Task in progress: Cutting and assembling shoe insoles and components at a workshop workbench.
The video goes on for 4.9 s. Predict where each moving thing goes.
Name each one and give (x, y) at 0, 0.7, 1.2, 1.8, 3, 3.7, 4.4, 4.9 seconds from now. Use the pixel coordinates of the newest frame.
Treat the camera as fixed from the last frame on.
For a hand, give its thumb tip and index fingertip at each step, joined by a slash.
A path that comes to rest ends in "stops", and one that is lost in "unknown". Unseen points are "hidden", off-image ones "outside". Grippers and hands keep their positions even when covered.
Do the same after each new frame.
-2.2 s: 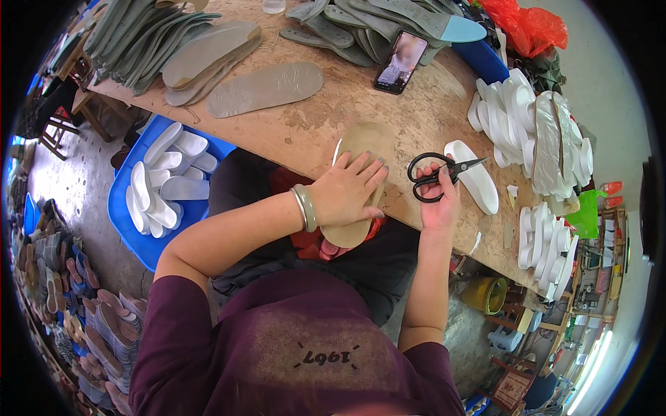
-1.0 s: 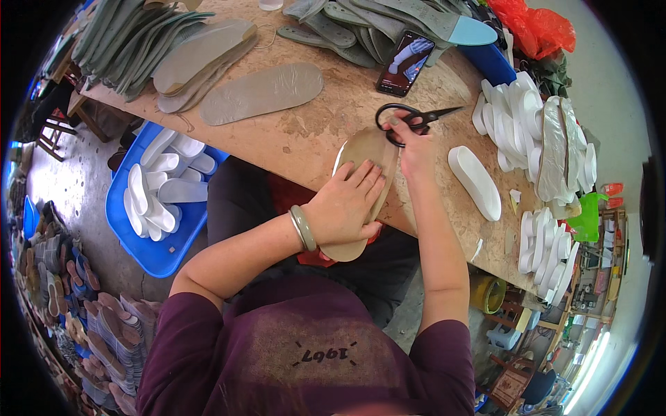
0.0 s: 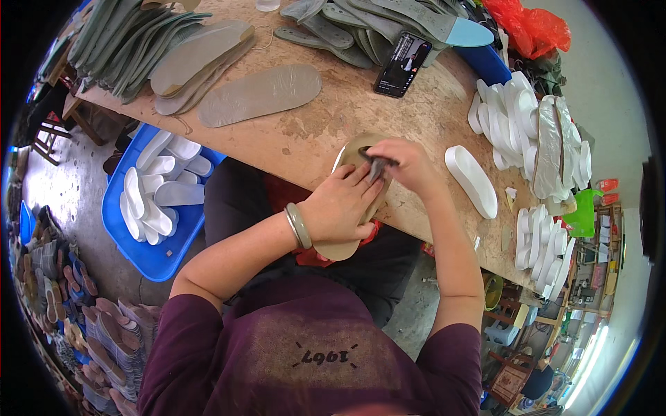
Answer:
black-handled scissors: (377, 162) (368, 160) (394, 140) (447, 142) (384, 137) (404, 138) (412, 128) (395, 159)
tan insole on white sole: (352, 196) (355, 195) (353, 195) (362, 200) (388, 195) stops
left hand: (370, 222)/(379, 178) (372, 220)/(378, 178) (372, 221)/(377, 178) (390, 227)/(381, 178) (375, 215)/(389, 198) (368, 200)/(384, 184) stops
right hand: (382, 158)/(374, 146) (375, 151)/(371, 141) (389, 144)/(389, 137) (443, 142)/(442, 136) (381, 150)/(384, 136) (394, 145)/(395, 131) (401, 128)/(406, 118) (390, 166)/(383, 152)

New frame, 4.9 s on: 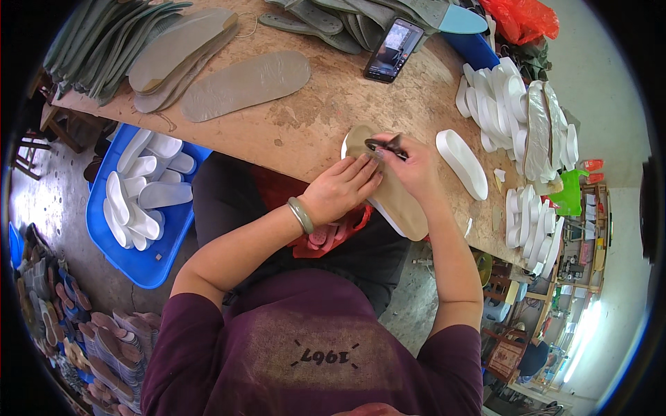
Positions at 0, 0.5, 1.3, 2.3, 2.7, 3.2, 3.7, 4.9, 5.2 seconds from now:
black-handled scissors: (388, 147) (376, 135) (384, 132) (429, 116) (372, 158) (435, 134) (389, 176) (403, 176) (457, 161)
left hand: (361, 191)/(378, 174) (362, 192)/(379, 175) (361, 191)/(377, 174) (363, 191)/(376, 173) (359, 195)/(375, 178) (365, 195)/(378, 172) (377, 215)/(391, 197) stops
right hand: (383, 155)/(376, 140) (373, 145)/(363, 125) (373, 140)/(370, 119) (410, 116)/(409, 109) (377, 166)/(373, 146) (423, 134)/(426, 122) (393, 175)/(388, 160) (399, 176)/(396, 166) (447, 156)/(451, 147)

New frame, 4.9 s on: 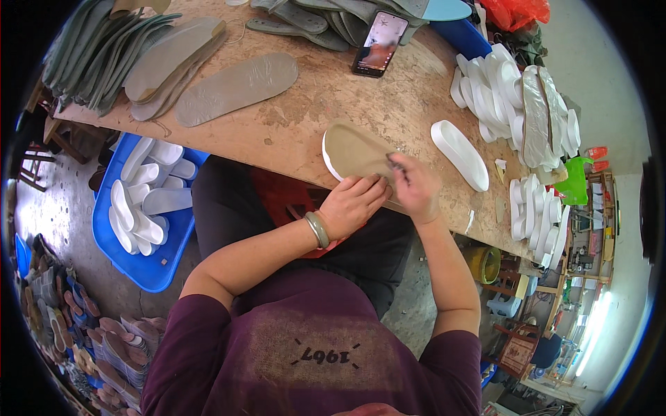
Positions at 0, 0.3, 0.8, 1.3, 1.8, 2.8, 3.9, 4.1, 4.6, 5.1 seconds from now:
black-handled scissors: (396, 167) (452, 150) (471, 168) (385, 177) (458, 164) (440, 147) (425, 100) (447, 114) (381, 156) (415, 117)
tan insole on white sole: (375, 165) (378, 166) (362, 163) (360, 167) (362, 163) (362, 170) (361, 169) (356, 171) (314, 161) (319, 160)
left hand: (373, 204)/(387, 187) (374, 203)/(388, 186) (362, 207)/(376, 174) (361, 202)/(374, 177) (365, 205)/(377, 173) (385, 238)/(390, 191) (364, 233)/(379, 182) (358, 231)/(372, 185) (363, 206)/(360, 163) (360, 207)/(363, 164)
right hand: (392, 168)/(388, 157) (441, 144)/(445, 135) (459, 164)/(470, 148) (387, 181)/(379, 168) (449, 157)/(458, 148) (423, 147)/(427, 133) (410, 102)/(412, 99) (436, 111)/(438, 108) (379, 162)/(371, 150) (395, 118)/(397, 107)

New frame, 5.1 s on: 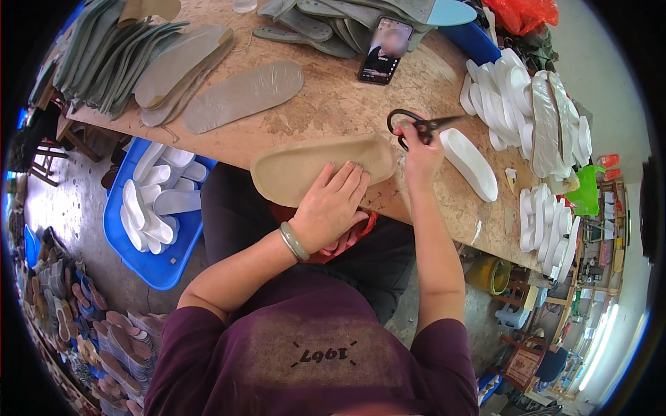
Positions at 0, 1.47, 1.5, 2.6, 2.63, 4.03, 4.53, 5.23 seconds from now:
black-handled scissors: (420, 127) (396, 150) (397, 155) (425, 174) stops
tan insole on white sole: (323, 170) (325, 175) (326, 175) (379, 192) (378, 193) (365, 202) (363, 201) (364, 189)
left hand: (363, 217)/(366, 174) (363, 222)/(369, 180) (363, 224)/(369, 181) (364, 155)/(361, 154) (363, 158)/(362, 157) (341, 178)/(344, 179) (337, 176)/(339, 177) (325, 178)/(316, 179)
right hand: (401, 127)/(403, 116) (383, 164)/(372, 144) (383, 167)/(373, 146) (382, 171)/(390, 148) (381, 173)/(389, 147) (366, 171)/(369, 147) (361, 171)/(362, 144) (356, 157)/(349, 138)

